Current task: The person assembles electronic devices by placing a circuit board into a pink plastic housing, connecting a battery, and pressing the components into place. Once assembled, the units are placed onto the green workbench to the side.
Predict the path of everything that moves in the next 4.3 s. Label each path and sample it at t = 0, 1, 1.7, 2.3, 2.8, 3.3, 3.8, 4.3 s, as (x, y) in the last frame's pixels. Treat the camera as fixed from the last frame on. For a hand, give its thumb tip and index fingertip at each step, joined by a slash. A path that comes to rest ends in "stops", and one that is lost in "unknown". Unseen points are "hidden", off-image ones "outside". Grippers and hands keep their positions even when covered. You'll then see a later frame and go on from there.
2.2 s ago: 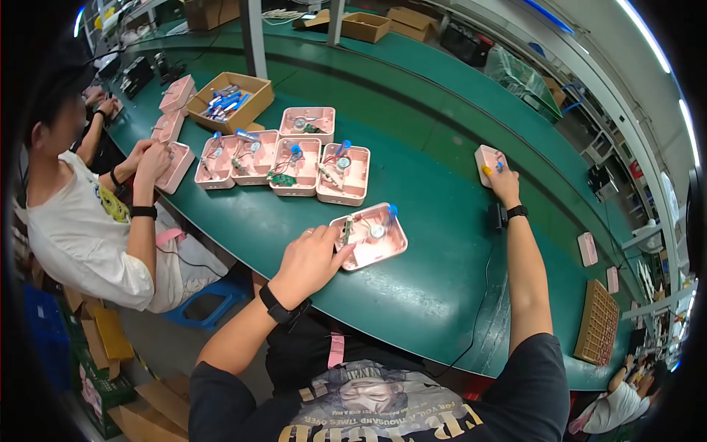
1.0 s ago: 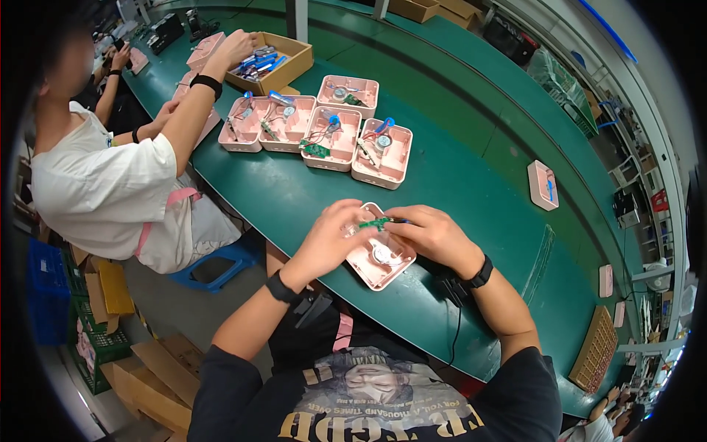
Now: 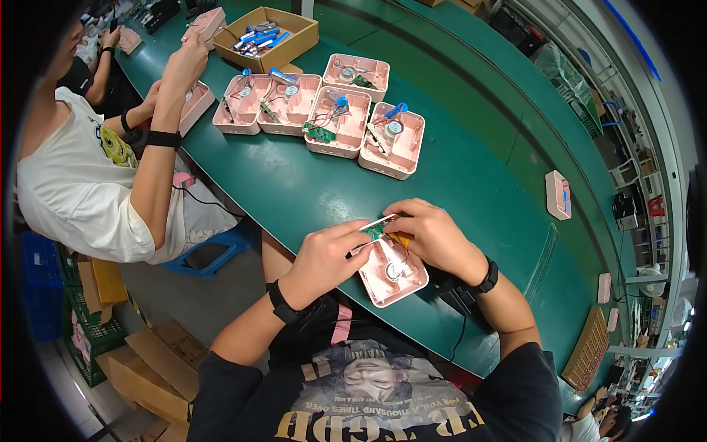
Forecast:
pink plastic housing: (390, 263) (391, 256) (386, 251) (388, 254) (387, 250) (379, 245) (333, 228) (320, 221)
green circuit board: (374, 232) (367, 230) (364, 228) (371, 227) (371, 224) (360, 219) (313, 202) (304, 193)
blue cylindrical battery: hidden (413, 214) (397, 209) (397, 209) (397, 209) (397, 209) (397, 209) (385, 203)
left hand: (369, 249)/(369, 234) (363, 250)/(360, 246) (361, 245)/(356, 243) (362, 247)/(357, 246) (362, 244)/(357, 243) (354, 238)/(349, 235) (309, 219)/(303, 217) (297, 207)/(291, 205)
right hand: (395, 240)/(386, 230) (421, 225)/(413, 213) (402, 262)/(396, 241) (396, 266)/(389, 237) (394, 266)/(394, 230) (379, 271)/(378, 239) (375, 225)/(371, 202) (361, 199)/(354, 179)

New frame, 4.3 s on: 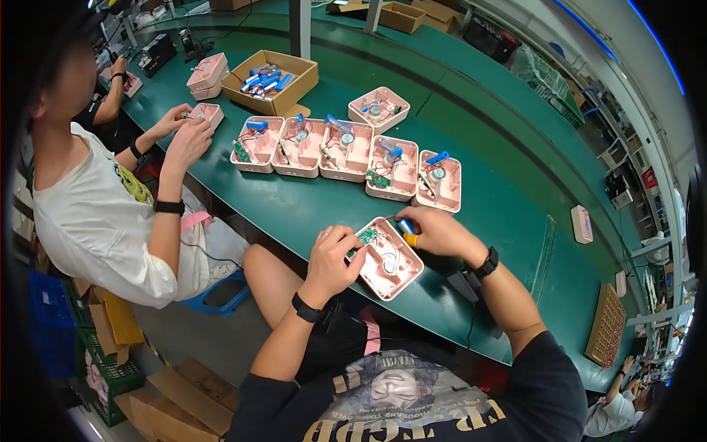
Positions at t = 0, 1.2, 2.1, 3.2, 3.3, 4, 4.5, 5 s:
pink plastic housing: (386, 259) (402, 259) (405, 247) (395, 246) (393, 243) (493, 207) (494, 151) (522, 173)
pink plastic housing: (439, 181) (439, 181) (439, 181) (439, 181) (439, 181) (430, 175) (414, 228) (383, 237)
green circuit board: (368, 236) (357, 238) (364, 243) (375, 243) (371, 241) (468, 196) (486, 140) hidden
blue cylindrical battery: (408, 227) (370, 265) (378, 257) (405, 243) (402, 243) (506, 203) (503, 153) (530, 174)
left hand: (363, 249)/(357, 248) (350, 252)/(345, 249) (361, 260)/(358, 255) (375, 257)/(369, 252) (371, 257)/(365, 252) (419, 226)/(415, 201) (389, 268)/(380, 245) (361, 249)/(351, 231)
right hand: (412, 234)/(403, 217) (382, 248)/(372, 236) (395, 295)/(391, 249) (404, 288)/(399, 233) (402, 290)/(392, 233) (479, 240)/(498, 196) (489, 169)/(502, 146) (455, 196)/(461, 165)

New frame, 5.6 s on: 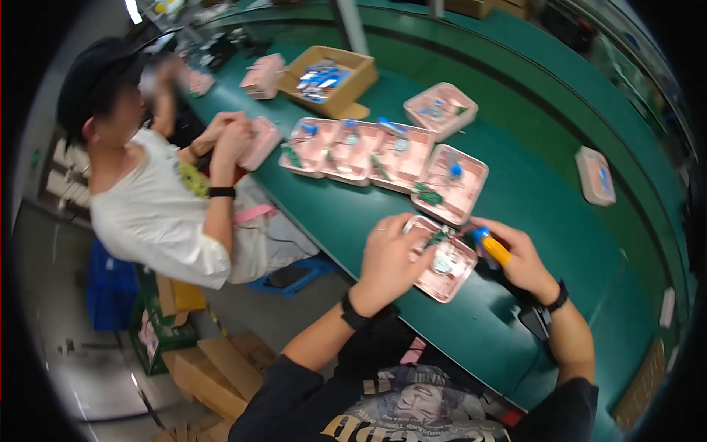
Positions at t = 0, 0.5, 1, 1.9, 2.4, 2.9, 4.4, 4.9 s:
pink plastic housing: (440, 261) (445, 265) (442, 274) (444, 269) (450, 294) (452, 294) (459, 294) (459, 294)
green circuit board: (435, 238) hidden hidden (447, 257) (443, 266) (440, 272) (447, 267) (448, 268)
blue cylindrical battery: (481, 234) (479, 254) hidden hidden hidden hidden hidden hidden
left hand: (432, 250)/(425, 237) (448, 246)/(442, 238) (456, 255)/(450, 252) (434, 265)/(432, 250) (434, 284)/(442, 252) (438, 284)/(439, 265) (440, 283)/(439, 276) (440, 283)/(440, 275)
right hand: (480, 245)/(469, 226) (484, 255)/(474, 237) (470, 275)/(466, 254) (471, 275)/(463, 258) (467, 278)/(459, 262) (465, 287)/(462, 272) (465, 283)/(461, 272) (469, 282)/(464, 271)

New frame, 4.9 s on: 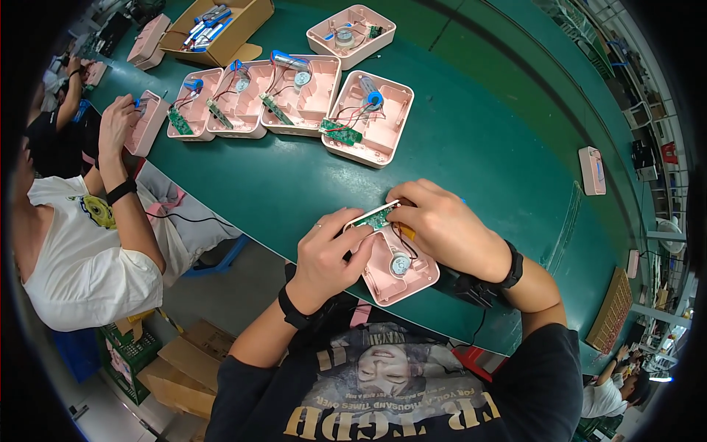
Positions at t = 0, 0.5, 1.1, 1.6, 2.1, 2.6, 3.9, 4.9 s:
pink plastic housing: (394, 256) (409, 250) (374, 232) (212, 210) (205, 208) (230, 217) (504, 40) (504, 40)
pink plastic housing: (368, 118) (368, 118) (368, 118) (368, 118) (368, 118) (368, 118) (313, 188) (312, 199)
green circuit board: (373, 221) (373, 221) (358, 212) (319, 204) (318, 202) (316, 204) hidden hidden
green circuit board: (340, 133) (340, 133) (340, 133) (340, 133) (340, 133) (340, 133) (340, 133) (289, 179)
blue cylindrical battery: hidden hidden (412, 195) (278, 208) (281, 204) (301, 210) (529, 62) (529, 62)
blue cylindrical battery: (372, 95) (372, 95) (372, 95) (372, 95) (372, 95) (372, 95) (372, 95) (348, 124)
left hand: (369, 237)/(367, 228) (367, 238)/(365, 229) (355, 234)/(349, 228) (314, 227)/(306, 223) (312, 223)/(303, 218) (311, 225)/(305, 220) (288, 205)/(277, 177) (301, 165)/(306, 135)
right hand: (403, 230)/(395, 219) (403, 230)/(392, 216) (420, 209)/(406, 188) (352, 224)/(338, 199) (355, 220)/(338, 195) (361, 276)/(356, 222) (409, 146)/(404, 107) (335, 186)/(307, 167)

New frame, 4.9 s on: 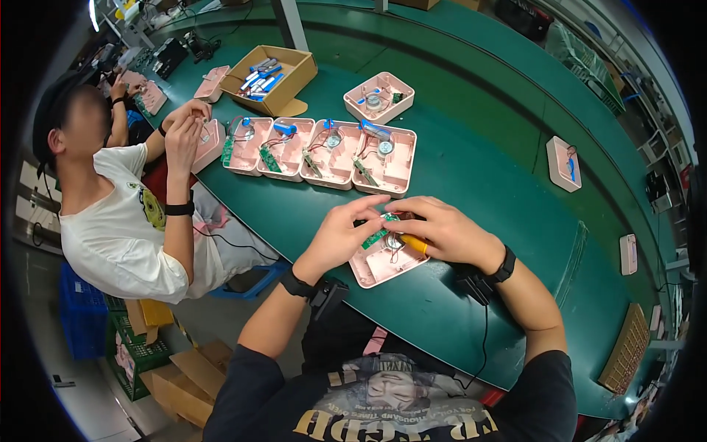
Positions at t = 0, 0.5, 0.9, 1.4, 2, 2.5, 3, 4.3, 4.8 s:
pink plastic housing: (388, 250) (389, 252) (382, 250) (386, 258) (390, 257) (387, 267) (389, 267) (394, 241) (395, 242)
green circuit board: (378, 232) (388, 220) (382, 214) (377, 232) (380, 235) (388, 240) (389, 239) (374, 225) (373, 225)
blue cylindrical battery: (424, 192) (415, 206) (423, 207) (435, 207) stops
left hand: (381, 220)/(385, 195) (368, 261)/(352, 219) (363, 258)/(357, 216) (374, 251)/(373, 228) (375, 251)/(374, 238) (386, 253)/(384, 245) (389, 253)/(386, 248) (363, 244)/(360, 241) (362, 245)/(360, 242)
right hand: (408, 241)/(390, 224) (412, 232)/(406, 219) (409, 224)/(406, 214) (403, 244)/(399, 236) (405, 250)/(402, 239) (416, 250)/(414, 241) (420, 252)/(414, 243) (397, 267)/(390, 247) (408, 272)/(403, 248)

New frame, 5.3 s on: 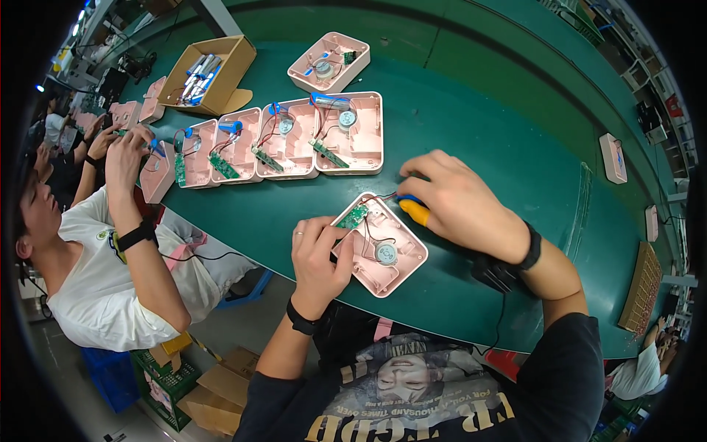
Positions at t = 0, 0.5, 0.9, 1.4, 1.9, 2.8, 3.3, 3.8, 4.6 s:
pink plastic housing: (379, 244) (378, 244) (379, 243) (379, 243) (381, 234) (517, 83) stops
pink plastic housing: (348, 133) (348, 133) (348, 133) (348, 133) (348, 133) (363, 197) (356, 201) (371, 205) (373, 223)
green circuit board: (329, 154) (329, 154) (329, 154) (329, 154) (329, 154) (329, 154) (335, 180) (363, 176) (364, 186)
blue cylindrical battery: (411, 201) (403, 220) (392, 233) (391, 235) (394, 223) (525, 80) stops
blue cylindrical battery: (330, 101) (330, 101) (330, 101) (330, 101) (330, 101) (330, 101) (391, 178) hidden hidden
left hand: (348, 237)/(343, 236) (348, 237)/(344, 235) (349, 238)/(344, 235) (349, 235)/(344, 235) (358, 236)/(352, 230) (340, 238)/(328, 217) (333, 189)/(325, 179) (342, 170)/(346, 173) (346, 219)/(331, 189)
right hand: (409, 220)/(398, 201) (395, 218)/(387, 202) (387, 231)/(377, 214) (391, 233)/(380, 212) (398, 272)/(395, 216) (465, 110)/(464, 85) (392, 179)/(378, 160) (400, 172)/(377, 159) (395, 189)/(383, 181)

